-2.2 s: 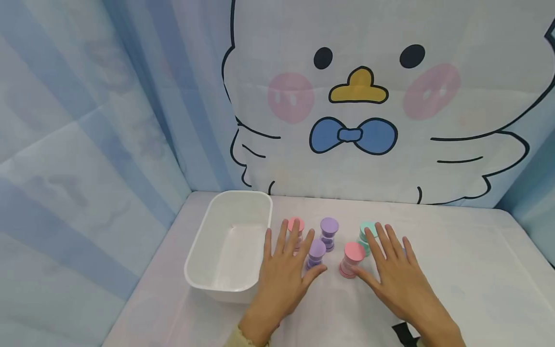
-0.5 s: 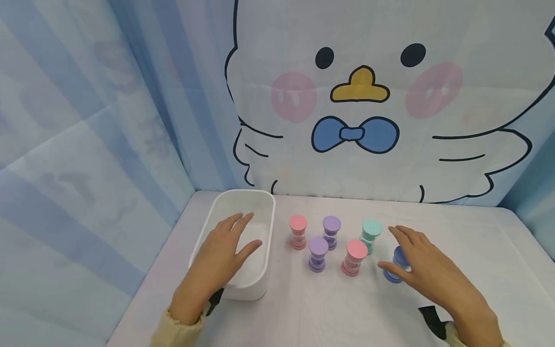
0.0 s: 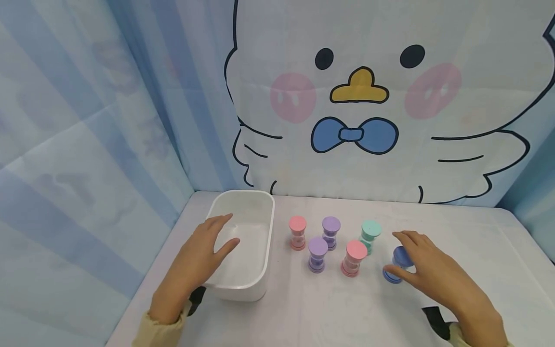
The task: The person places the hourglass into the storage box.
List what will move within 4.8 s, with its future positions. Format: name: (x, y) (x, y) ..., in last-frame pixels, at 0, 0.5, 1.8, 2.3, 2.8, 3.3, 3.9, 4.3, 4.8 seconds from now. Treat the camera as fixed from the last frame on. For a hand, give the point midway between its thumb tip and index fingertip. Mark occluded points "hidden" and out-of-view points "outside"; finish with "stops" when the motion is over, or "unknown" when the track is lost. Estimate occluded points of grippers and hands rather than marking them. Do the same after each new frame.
blue hourglass: (397, 265) (397, 265) (396, 264) (398, 264) (398, 263) (397, 263) (396, 255) (395, 248) (395, 242)
left hand: (237, 228) (220, 227) (207, 230) stops
right hand: (388, 253) (394, 258) (397, 261) (396, 261) (395, 259) (394, 259) (394, 251) (394, 244) (396, 238)

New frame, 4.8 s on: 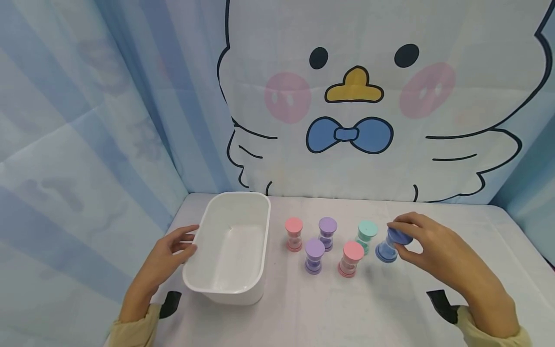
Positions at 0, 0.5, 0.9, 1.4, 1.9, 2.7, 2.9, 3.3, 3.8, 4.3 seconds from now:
blue hourglass: (393, 244) (388, 237) (380, 230) (368, 224) (357, 219) (335, 214) (328, 212) (320, 209) (309, 207) (296, 205)
right hand: (393, 239) (388, 233) (380, 227) (370, 221) (359, 216) (336, 211) (330, 210) (322, 208) (309, 205) (296, 203)

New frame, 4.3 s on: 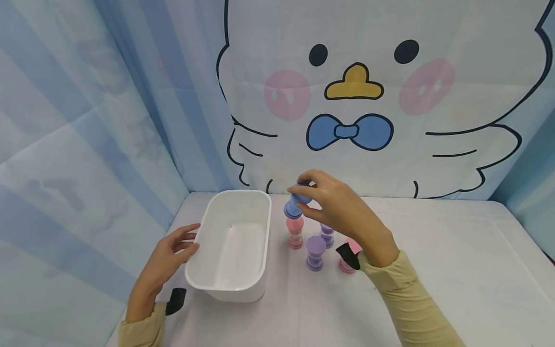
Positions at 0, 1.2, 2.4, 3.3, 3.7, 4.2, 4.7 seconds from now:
blue hourglass: (297, 202) (273, 200) (247, 207) (239, 210) (238, 210) stops
right hand: (297, 200) (271, 197) (244, 204) (234, 205) (232, 205) stops

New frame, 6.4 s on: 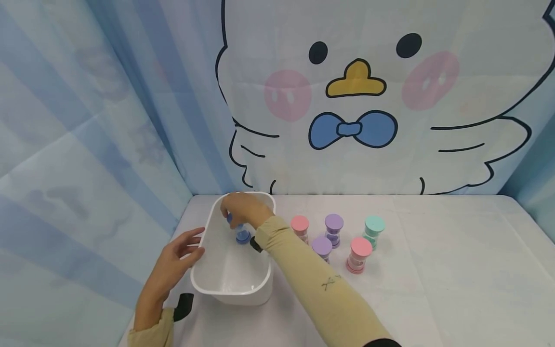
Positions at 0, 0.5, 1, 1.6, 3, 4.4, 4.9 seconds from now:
right hand: (231, 223) (229, 222) (222, 214) (232, 210) (270, 218) (307, 237) (311, 244)

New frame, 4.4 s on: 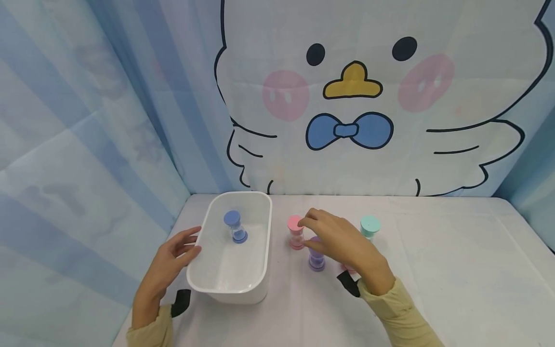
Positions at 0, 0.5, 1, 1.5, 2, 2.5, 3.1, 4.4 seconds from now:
purple hourglass: (317, 254) (317, 254) (317, 255) (316, 256) (311, 252) (307, 242) (302, 234) (284, 213)
right hand: (304, 237) (307, 243) (312, 250) (312, 251) (306, 246) (302, 238) (299, 231) (283, 209)

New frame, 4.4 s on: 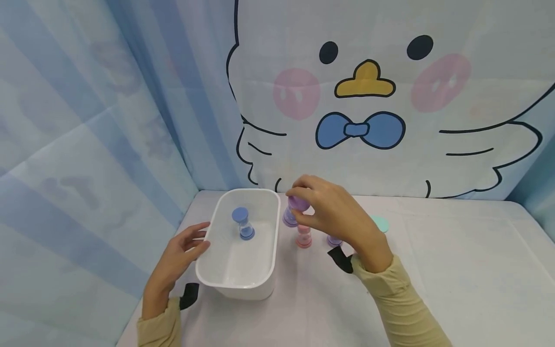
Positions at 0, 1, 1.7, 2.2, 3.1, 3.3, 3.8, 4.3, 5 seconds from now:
purple hourglass: (295, 211) (274, 205) (265, 204) (263, 203) (259, 205) (259, 206) (262, 209) (263, 213) (263, 218)
right hand: (293, 207) (270, 201) (262, 200) (258, 200) (254, 200) (254, 200) (256, 203) (257, 207) (257, 214)

